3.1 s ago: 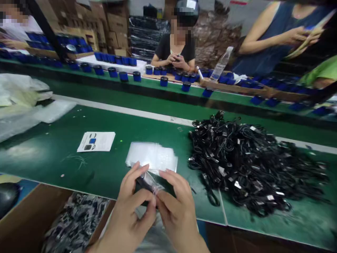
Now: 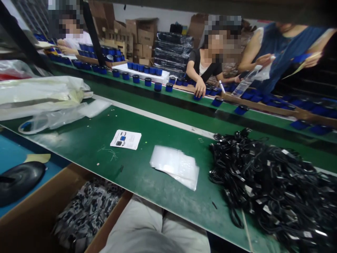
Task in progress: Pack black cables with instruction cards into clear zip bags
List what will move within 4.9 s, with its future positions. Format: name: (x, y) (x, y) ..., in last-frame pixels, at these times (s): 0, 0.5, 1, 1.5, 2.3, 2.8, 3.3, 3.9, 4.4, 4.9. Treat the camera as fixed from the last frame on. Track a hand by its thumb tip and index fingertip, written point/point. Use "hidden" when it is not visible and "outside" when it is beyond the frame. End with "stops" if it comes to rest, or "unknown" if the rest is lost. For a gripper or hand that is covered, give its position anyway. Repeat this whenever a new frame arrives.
bunch of folded instruction cards: hidden hidden hidden hidden hidden (127, 138) (126, 137) (149, 185) (156, 190) (160, 189)

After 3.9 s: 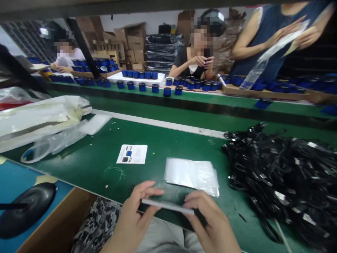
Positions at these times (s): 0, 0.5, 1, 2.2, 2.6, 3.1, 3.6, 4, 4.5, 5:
bunch of folded instruction cards: (167, 206) (178, 211) (183, 211) (195, 223) (193, 223) (192, 222) (194, 220) (194, 215) (194, 217) (194, 222)
left hand: (156, 201)/(153, 184) (167, 205)/(167, 208) (166, 202)/(167, 200) (184, 214)/(191, 209) (195, 243)/(198, 225) (197, 234)/(193, 242) (204, 232)/(196, 239) (200, 231)/(194, 234) (195, 222)/(189, 235) (199, 233)/(192, 249)
right hand: (189, 206)/(183, 211) (192, 216)/(184, 210) (198, 215)/(189, 212) (205, 223)/(214, 242) (203, 224)/(215, 246) (206, 230)/(211, 229) (207, 231)/(207, 252) (205, 220)/(208, 245) (201, 223)/(203, 240) (211, 236)/outside

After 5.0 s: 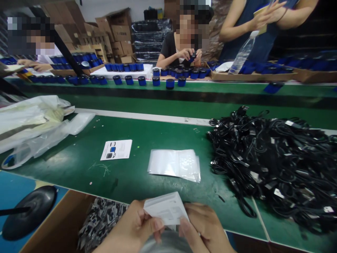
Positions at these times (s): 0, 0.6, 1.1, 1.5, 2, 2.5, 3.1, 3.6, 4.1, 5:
stack of clear zip bags: (174, 164) (174, 164) (180, 168) (176, 169) (175, 165) stops
bunch of folded instruction cards: (166, 209) (173, 151) (174, 140) stops
clear zip bag: hidden hidden hidden hidden hidden hidden (164, 188) (157, 192) (164, 196) (154, 193)
left hand: (170, 218)/(166, 233) (158, 157)/(164, 142) (178, 170)/(175, 153) (170, 182)/(168, 155) (169, 182)/(171, 159) (164, 178)/(172, 163) (160, 197)/(175, 193) (167, 209)/(172, 201) (166, 211)/(173, 213) (167, 206)/(165, 219)
right hand: (182, 220)/(182, 239) (178, 152)/(171, 134) (173, 133)/(173, 132) (186, 154)/(181, 144) (183, 180)/(175, 174) (184, 174)/(176, 178) (180, 182)/(176, 197) (169, 201)/(172, 213) (167, 203)/(167, 215) (178, 207)/(171, 214)

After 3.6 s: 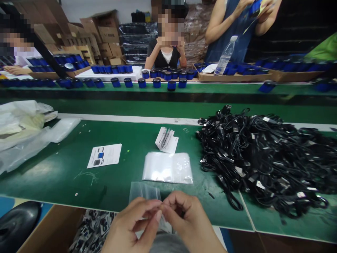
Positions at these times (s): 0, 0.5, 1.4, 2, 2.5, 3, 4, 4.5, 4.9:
clear zip bag: (147, 197) (155, 200) (145, 198) (142, 189) (136, 178) (135, 171) (153, 194) stops
folded instruction card: hidden hidden hidden hidden (173, 172) (155, 206) (156, 195) (151, 188) (152, 189)
coiled black cable: (231, 196) (231, 196) (231, 196) (231, 196) (231, 196) (231, 196) (231, 196) (212, 190) (185, 203)
left hand: (158, 213)/(163, 205) (157, 216)/(164, 217) (158, 210)/(157, 224) (139, 200)/(138, 215) (133, 187)/(137, 198) (133, 182)/(136, 194) (164, 218)/(169, 230) (166, 203)/(167, 216) (164, 203)/(168, 211)
right hand: (159, 205)/(163, 217) (157, 208)/(157, 220) (169, 210)/(162, 218) (174, 146)/(173, 156) (179, 167)/(181, 179) (156, 214)/(153, 218) (168, 202)/(165, 200) (222, 201)/(213, 188) (185, 205)/(188, 199)

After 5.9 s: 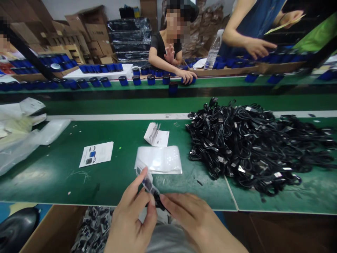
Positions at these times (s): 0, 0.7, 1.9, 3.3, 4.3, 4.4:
clear zip bag: (147, 182) (156, 191) (164, 207) hidden hidden hidden
folded instruction card: (144, 176) (152, 187) hidden hidden hidden hidden
coiled black cable: (155, 195) (158, 192) (164, 207) hidden hidden hidden
clear zip bag: hidden hidden hidden (146, 167) (143, 189) (145, 190)
left hand: (148, 200)/(152, 207) (160, 215)/(160, 214) (155, 198)/(159, 201) (98, 218)/(103, 212) (149, 205)/(154, 198) (149, 204)/(155, 198)
right hand: (178, 213)/(159, 200) (165, 198)/(167, 208) (175, 197)/(173, 207) (161, 166)/(157, 173) (149, 200)/(155, 209) (147, 203)/(154, 210)

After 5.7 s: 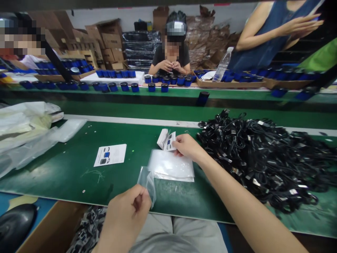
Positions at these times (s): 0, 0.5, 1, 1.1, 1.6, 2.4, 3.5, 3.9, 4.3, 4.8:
clear zip bag: (147, 185) (144, 171) (153, 169) (153, 167) (161, 188) (158, 186) (159, 187) (162, 196) (168, 226) (172, 211)
folded instruction card: (171, 142) (151, 209) (165, 205) (167, 198) (162, 189) (155, 181) (157, 183) (160, 195) (163, 233) hidden
coiled black cable: hidden hidden hidden hidden hidden (253, 130) (172, 197) (167, 198) (164, 221) (171, 211)
left hand: (144, 191)/(142, 208) (138, 179)/(139, 192) (149, 184)/(150, 190) (152, 186)/(154, 194) (164, 209)/(171, 210) (167, 197)/(167, 206) (162, 206)/(166, 214) (170, 216)/(175, 226) (165, 201)/(166, 205) (161, 197)/(163, 206)
right hand: (172, 139)/(174, 146) (162, 209)/(162, 212) (173, 209)/(166, 209) (175, 208)/(168, 214) (178, 203)/(179, 210) (247, 129)/(238, 128) (177, 206)/(169, 209) (175, 199)/(178, 198) (177, 204)/(174, 204) (183, 202)/(188, 217)

